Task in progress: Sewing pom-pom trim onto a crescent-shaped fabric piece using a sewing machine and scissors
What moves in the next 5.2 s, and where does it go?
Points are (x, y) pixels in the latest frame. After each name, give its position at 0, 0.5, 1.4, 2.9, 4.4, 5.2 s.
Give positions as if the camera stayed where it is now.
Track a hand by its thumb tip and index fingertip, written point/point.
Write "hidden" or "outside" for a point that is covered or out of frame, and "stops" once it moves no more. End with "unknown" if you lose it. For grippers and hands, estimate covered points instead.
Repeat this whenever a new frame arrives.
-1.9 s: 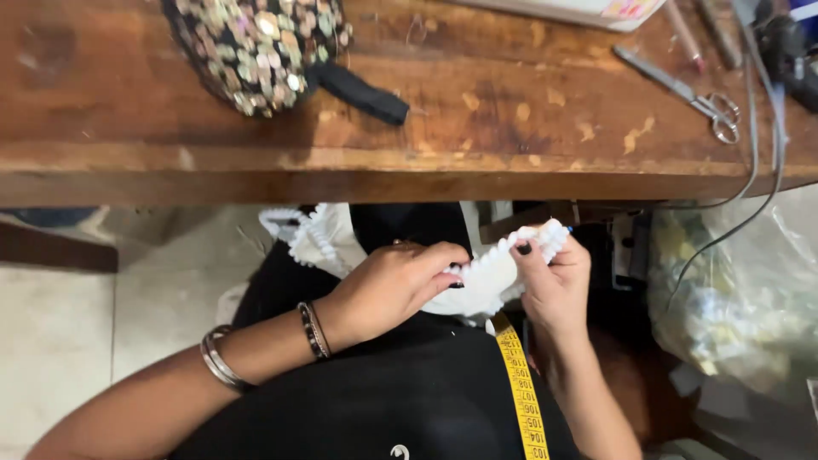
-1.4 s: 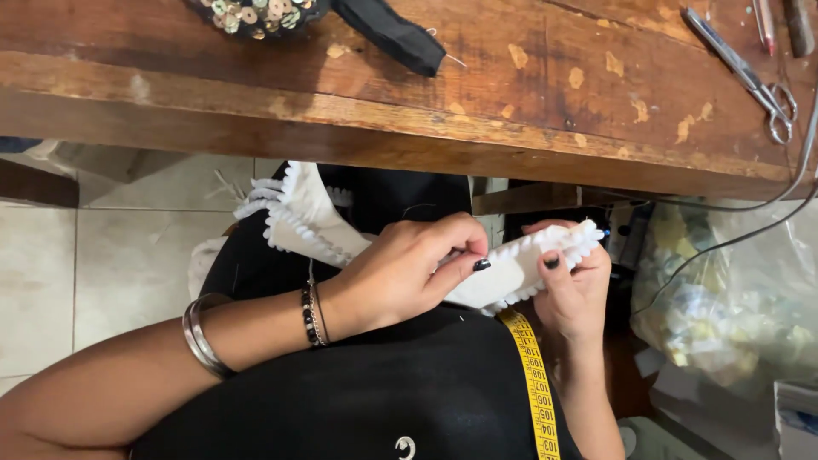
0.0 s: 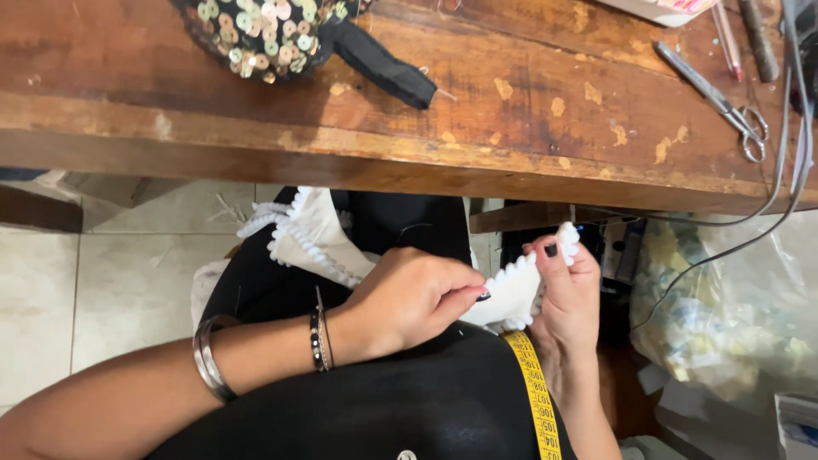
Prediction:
white crescent-shaped fabric piece with pom-pom trim: (498, 304) (494, 302) (476, 306) (485, 304) (484, 302) (482, 296)
left hand: (477, 292)/(482, 297) (478, 289)/(487, 287) (456, 295)/(462, 287) (472, 291)/(490, 278) (461, 287)/(462, 295) (451, 283)/(454, 292)
right hand: (546, 239)/(532, 249) (518, 268)/(514, 261) (535, 290)/(528, 277) (522, 262)/(525, 262) (485, 57)/(452, 33) outside

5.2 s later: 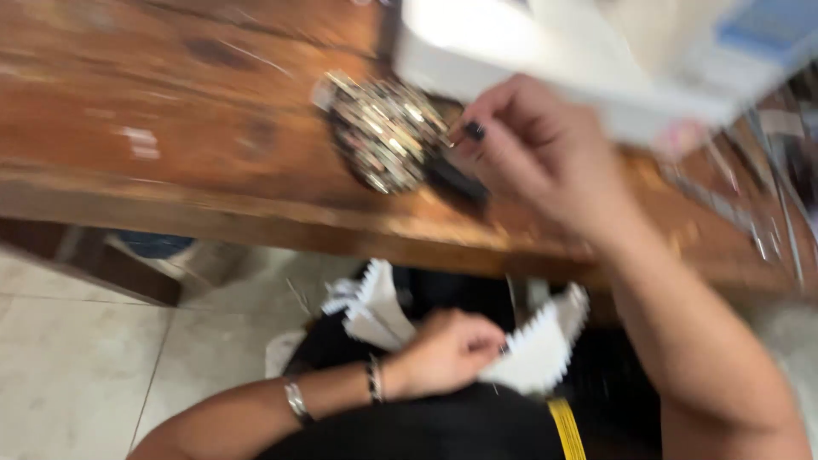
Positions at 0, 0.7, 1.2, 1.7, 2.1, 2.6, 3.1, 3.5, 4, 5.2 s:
white crescent-shaped fabric piece with pom-pom trim: (524, 362) (529, 359) (529, 360) (527, 364) (529, 365) (536, 364) (552, 351) (572, 332) (492, 351) (203, 53)
small sewing pin: (452, 133) (549, 356) (548, 348) (542, 349) (543, 348) hidden hidden hidden hidden hidden
left hand: (497, 348)/(499, 357) (511, 351)/(517, 348) (516, 353)/(521, 351) (514, 353)/(526, 350) (511, 356)/(529, 353) (512, 356)/(533, 358) (510, 345)/(522, 341) (523, 352)/(532, 315) (476, 305)/(496, 277) outside
right hand: (482, 131)/(477, 130) (555, 358)/(560, 356) (549, 354)/(552, 356) (548, 354)/(550, 355) (548, 351)/(548, 358) (570, 352)/(561, 338) (585, 309)/(580, 313) (597, 279)/(591, 276) (511, 308)/(557, 258) (367, 374)/(296, 299)

